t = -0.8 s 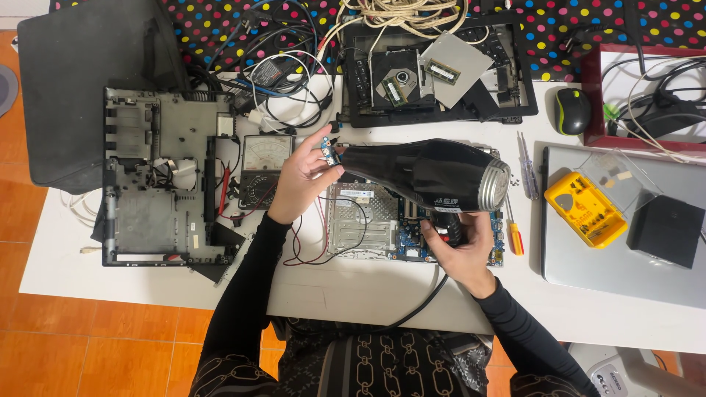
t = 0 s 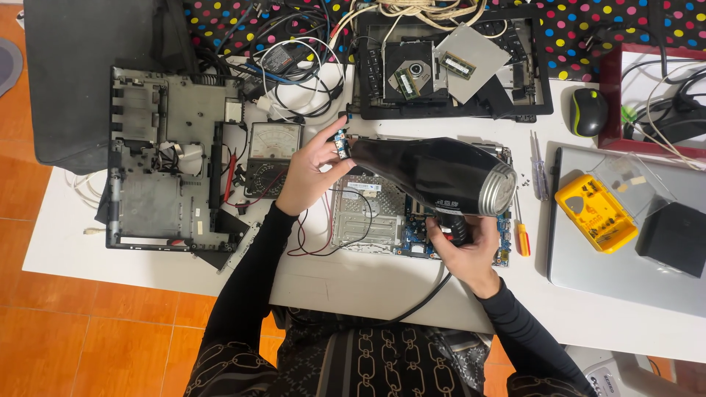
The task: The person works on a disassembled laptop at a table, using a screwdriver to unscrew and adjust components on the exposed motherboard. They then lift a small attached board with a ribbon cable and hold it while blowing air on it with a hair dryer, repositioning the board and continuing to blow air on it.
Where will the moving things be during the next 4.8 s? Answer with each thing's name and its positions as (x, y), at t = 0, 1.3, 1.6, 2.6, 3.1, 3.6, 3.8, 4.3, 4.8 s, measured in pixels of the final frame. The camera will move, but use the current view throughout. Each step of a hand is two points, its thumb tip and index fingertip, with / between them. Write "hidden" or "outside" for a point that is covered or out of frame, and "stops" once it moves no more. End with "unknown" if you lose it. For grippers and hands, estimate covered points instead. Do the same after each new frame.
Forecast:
black hair dryer: (438, 176) (432, 162) (437, 161) (437, 164) (435, 165) stops
small blue circuit board with ribbon cable: (341, 143) (305, 123) (303, 120) (304, 122) (304, 124) (307, 124) stops
left hand: (351, 165)/(343, 116) (323, 135)/(297, 100) (322, 135)/(295, 100) (323, 135)/(297, 99) (323, 136)/(298, 101) (325, 138)/(300, 101) stops

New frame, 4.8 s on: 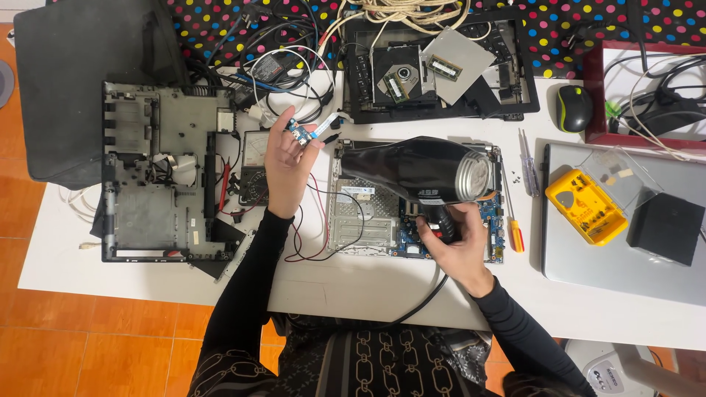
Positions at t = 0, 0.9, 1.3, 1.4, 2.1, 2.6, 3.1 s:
black hair dryer: (421, 171) (422, 166) (427, 172) (436, 178) (442, 74) (439, 36) (453, 38)
small blue circuit board with ribbon cable: (299, 132) (301, 134) (302, 129) (302, 132) (227, 120) (279, 119) (300, 131)
left hand: (317, 146)/(292, 110) (320, 148)/(293, 111) (319, 144)/(290, 106) (319, 144)/(290, 106) (245, 123)/(199, 107) (291, 142)/(291, 117) (310, 160)/(317, 131)
right hand: (421, 223)/(445, 207) (422, 221)/(446, 201) (428, 227)/(452, 207) (432, 232)/(458, 214) (429, 154)/(452, 133) (426, 102)/(443, 82) (431, 106)/(453, 81)

